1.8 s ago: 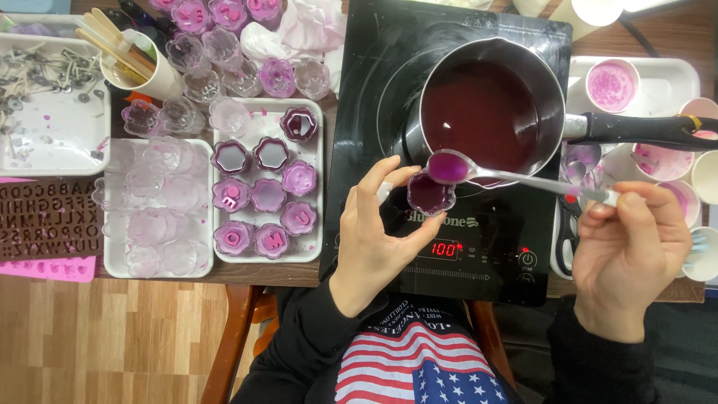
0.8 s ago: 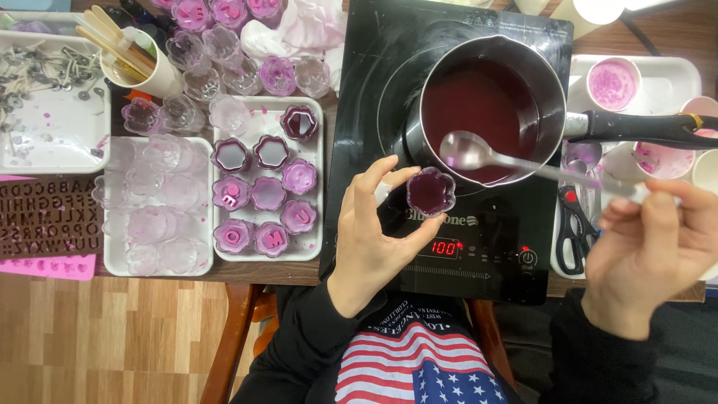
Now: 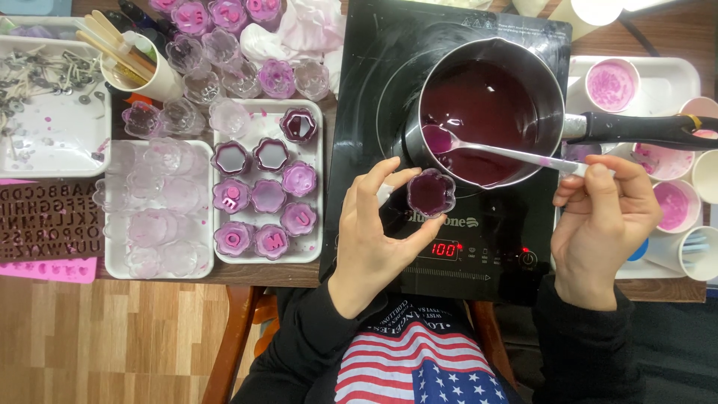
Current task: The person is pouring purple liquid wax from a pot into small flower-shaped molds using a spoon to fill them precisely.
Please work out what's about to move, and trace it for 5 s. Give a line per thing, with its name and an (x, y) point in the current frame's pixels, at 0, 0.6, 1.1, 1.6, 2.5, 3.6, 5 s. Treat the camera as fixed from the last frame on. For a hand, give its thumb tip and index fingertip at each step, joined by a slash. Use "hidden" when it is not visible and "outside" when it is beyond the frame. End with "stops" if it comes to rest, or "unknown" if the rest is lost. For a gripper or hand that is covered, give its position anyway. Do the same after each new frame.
long metal spoon: (507, 153) (528, 166) (514, 208) (534, 191) (505, 149) (517, 212) (502, 147)
right hand: (597, 169)/(595, 168) (639, 180)/(631, 182) (620, 222)/(616, 227) (651, 214)/(641, 217) (597, 168)/(592, 166) (631, 238)/(632, 233) (594, 169)/(585, 169)

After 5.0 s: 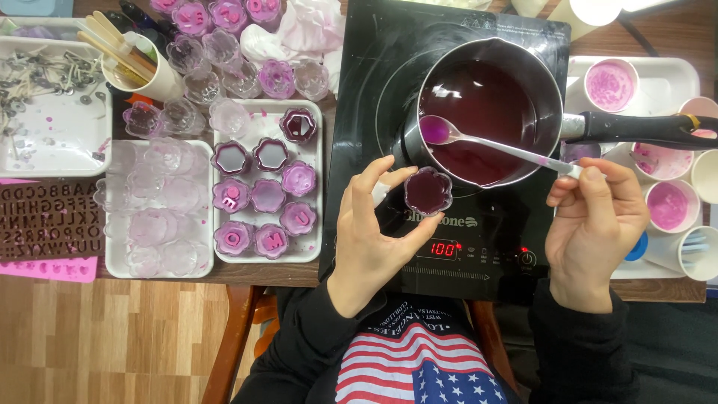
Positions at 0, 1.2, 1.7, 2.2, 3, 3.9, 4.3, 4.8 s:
long metal spoon: (503, 147) (516, 219) (540, 170) (518, 154) (526, 151) (513, 225) (538, 185) (517, 154)
right hand: (595, 169)/(586, 170) (629, 248)/(630, 241) (663, 203)/(654, 207) (597, 170)/(590, 171) (629, 179)/(623, 184) (625, 262)/(635, 252) (657, 214)/(646, 217) (590, 175)/(586, 174)

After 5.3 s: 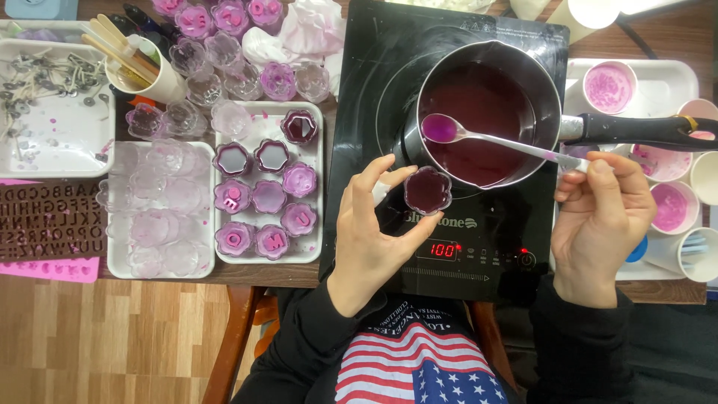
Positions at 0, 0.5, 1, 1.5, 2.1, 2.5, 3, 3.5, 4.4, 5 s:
long metal spoon: (507, 143) (524, 173) (515, 208) (527, 198) (519, 155) (506, 144) (524, 160) (505, 198) (548, 154) (518, 150)
right hand: (598, 167)/(596, 164) (636, 188)/(625, 190) (627, 225)/(622, 232) (651, 216)/(640, 214) (591, 172)/(588, 170) (598, 166)/(593, 165) (640, 180)/(628, 182) (618, 214)/(609, 212) (659, 202)/(648, 196) (607, 169)/(600, 168)

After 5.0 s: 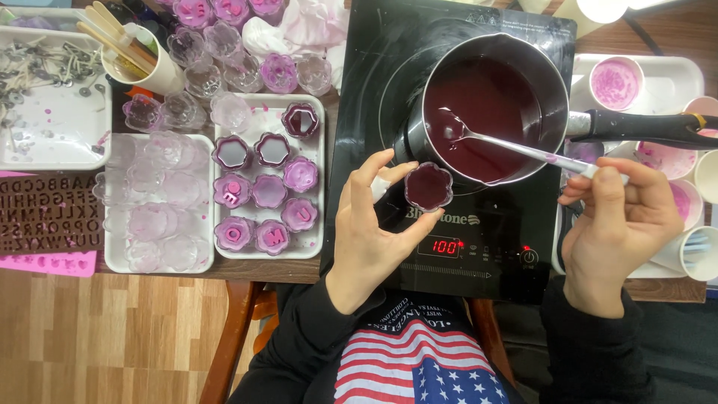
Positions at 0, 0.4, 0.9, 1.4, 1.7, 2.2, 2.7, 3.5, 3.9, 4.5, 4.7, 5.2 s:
long metal spoon: (521, 148) (536, 137) (516, 187) (530, 187) (547, 138) (531, 150) (522, 156) (519, 138) stops
clear flower-shaped mold: (429, 186) (427, 187) (427, 189) (423, 188) (422, 187) (419, 190) (422, 191) (421, 195) (394, 190) (324, 176) (314, 171) (286, 145)
left hand: (436, 211)/(388, 151) (436, 211)/(388, 151) (435, 210)/(387, 150) (433, 210)/(382, 151) (431, 211)/(379, 151) (430, 213)/(376, 153) (432, 214)/(380, 155) (431, 218)/(374, 158) (410, 212)/(344, 158) (348, 193)/(268, 157) (337, 190)/(259, 154) (310, 175)/(241, 129)
right hand: (610, 168)/(602, 167) (641, 170)/(635, 174) (633, 200)/(624, 208) (653, 207)/(644, 212) (665, 183)/(653, 185) (589, 168)/(589, 171) (541, 178)/(558, 174) (521, 192)/(555, 186) (388, 215)/(406, 152) (319, 205)/(314, 125) (308, 198)/(301, 119) (277, 169)/(273, 93)

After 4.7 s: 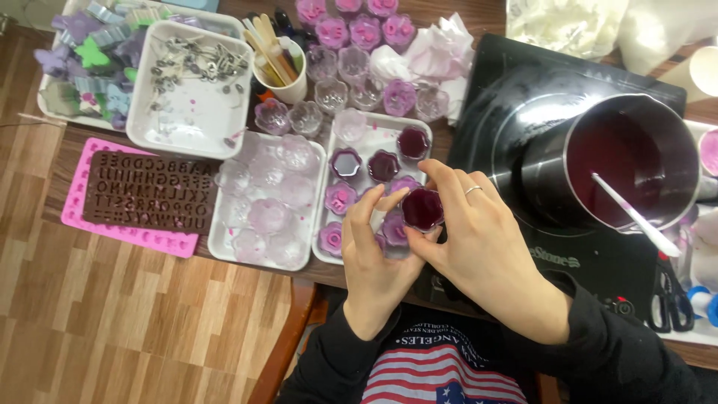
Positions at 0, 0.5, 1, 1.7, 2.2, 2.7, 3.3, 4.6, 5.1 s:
clear flower-shaped mold: (423, 209) (397, 177) (389, 137) (390, 134) (388, 137) (386, 139) hidden (439, 140) (439, 140)
clear flower-shaped mold: (350, 125) (350, 125) (350, 125) (350, 125) (350, 125) (350, 125) (350, 139) (524, 228) (558, 262)
left hand: (433, 227)/(380, 186) (408, 209)/(364, 161) (378, 189)/(340, 138) (367, 180)/(347, 141) (362, 178)/(339, 141) (360, 179)/(339, 141) (349, 193)/(342, 141) (497, 259)/(492, 196) (532, 282)/(520, 230)
right hand: (410, 232)/(426, 162) (386, 201)/(403, 134) (386, 163)/(396, 98) (387, 157)/(396, 106) (383, 155)/(397, 109) (381, 160)/(394, 115) (373, 168)/(350, 124) (501, 261)/(537, 192) (645, 245)/(687, 242)

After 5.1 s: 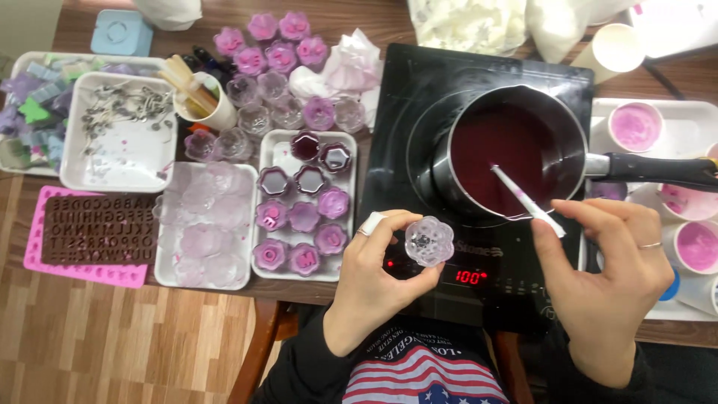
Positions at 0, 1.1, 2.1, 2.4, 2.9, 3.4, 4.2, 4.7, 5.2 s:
long metal spoon: (524, 199) (515, 190) (518, 195) (527, 193) (547, 216) (528, 252) (532, 199) (510, 198) (532, 194)
clear flower-shaped mold: (429, 241) (454, 243) (447, 231) stops
left hand: (436, 264)/(417, 218) (461, 265)/(444, 220) (454, 251)/(435, 209) (453, 250)/(434, 207) (454, 251)/(433, 206) (456, 252)/(435, 205) (454, 251)/(433, 210) (454, 251)/(423, 207) (456, 251)/(421, 205)
right hand: (534, 219)/(562, 211) (538, 206)/(548, 197) (609, 211)/(595, 212) (622, 218)/(609, 218) (657, 237)/(641, 246) (639, 269)/(624, 271) (625, 241)/(613, 240) (596, 221)/(583, 224) (629, 227)/(617, 233)

